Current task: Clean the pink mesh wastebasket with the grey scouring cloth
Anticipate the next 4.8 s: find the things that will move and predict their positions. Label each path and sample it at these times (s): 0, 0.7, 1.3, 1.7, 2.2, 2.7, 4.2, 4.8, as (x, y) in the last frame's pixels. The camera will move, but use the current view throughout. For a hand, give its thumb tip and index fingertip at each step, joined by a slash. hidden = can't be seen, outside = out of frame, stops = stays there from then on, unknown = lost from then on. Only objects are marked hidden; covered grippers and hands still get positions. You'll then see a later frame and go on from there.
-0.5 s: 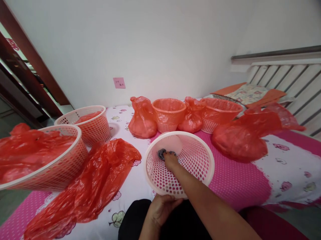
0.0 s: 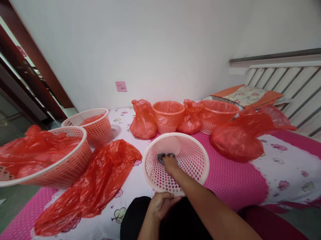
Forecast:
pink mesh wastebasket: (176, 163) (173, 164) (173, 162) (173, 162) (174, 158) (169, 162) (176, 162) (175, 162)
grey scouring cloth: (163, 157) (161, 173) (163, 183) (164, 186) (178, 183) (173, 189) (160, 154) (162, 159)
right hand: (166, 160)/(163, 162) (167, 181)/(162, 179) (175, 190)/(164, 190) (176, 193)/(166, 193) (187, 190)/(180, 188) (179, 197)/(176, 197) (165, 159)/(162, 157) (165, 163)/(162, 163)

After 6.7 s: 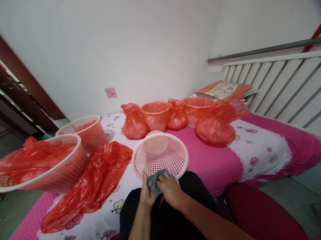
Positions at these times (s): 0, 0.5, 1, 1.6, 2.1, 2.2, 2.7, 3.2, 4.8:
pink mesh wastebasket: (160, 156) (161, 156) (160, 157) (165, 157) (169, 156) (169, 155) (167, 157) (163, 158) (140, 153)
grey scouring cloth: (157, 181) (161, 180) (162, 176) (160, 144) (161, 150) (161, 150) (160, 152) (161, 160) (164, 198)
left hand: (147, 171)/(158, 171) (156, 176)/(158, 174) (160, 178)/(159, 174) (162, 179)/(160, 174) (162, 177)/(161, 171) (162, 177)/(161, 170) (162, 178)/(161, 170) (156, 171)/(161, 170) (140, 173)/(139, 170)
right hand: (161, 188)/(158, 188) (168, 184)/(163, 184) (172, 182)/(163, 181) (165, 149)/(162, 145) (159, 155)/(158, 151) (160, 154)/(158, 151) (160, 154)/(157, 156) (159, 163)/(157, 165) (170, 196)/(163, 196)

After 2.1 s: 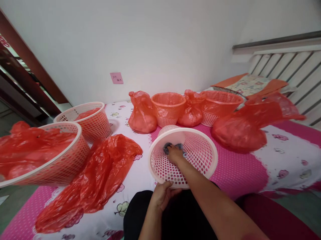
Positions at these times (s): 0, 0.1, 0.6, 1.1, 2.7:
pink mesh wastebasket: (183, 157) (183, 157) (179, 157) (174, 158) (149, 152)
grey scouring cloth: (171, 148) (170, 148) (170, 151) (172, 160) (181, 214)
left hand: (174, 181)/(172, 173) (173, 181)/(171, 172) (173, 182)/(171, 172) (166, 173)/(171, 171) (149, 176)/(147, 171)
right hand: (169, 154)/(167, 149) (170, 152)/(167, 149) (169, 153)/(166, 154) (169, 164)/(166, 165) (189, 214)/(179, 211)

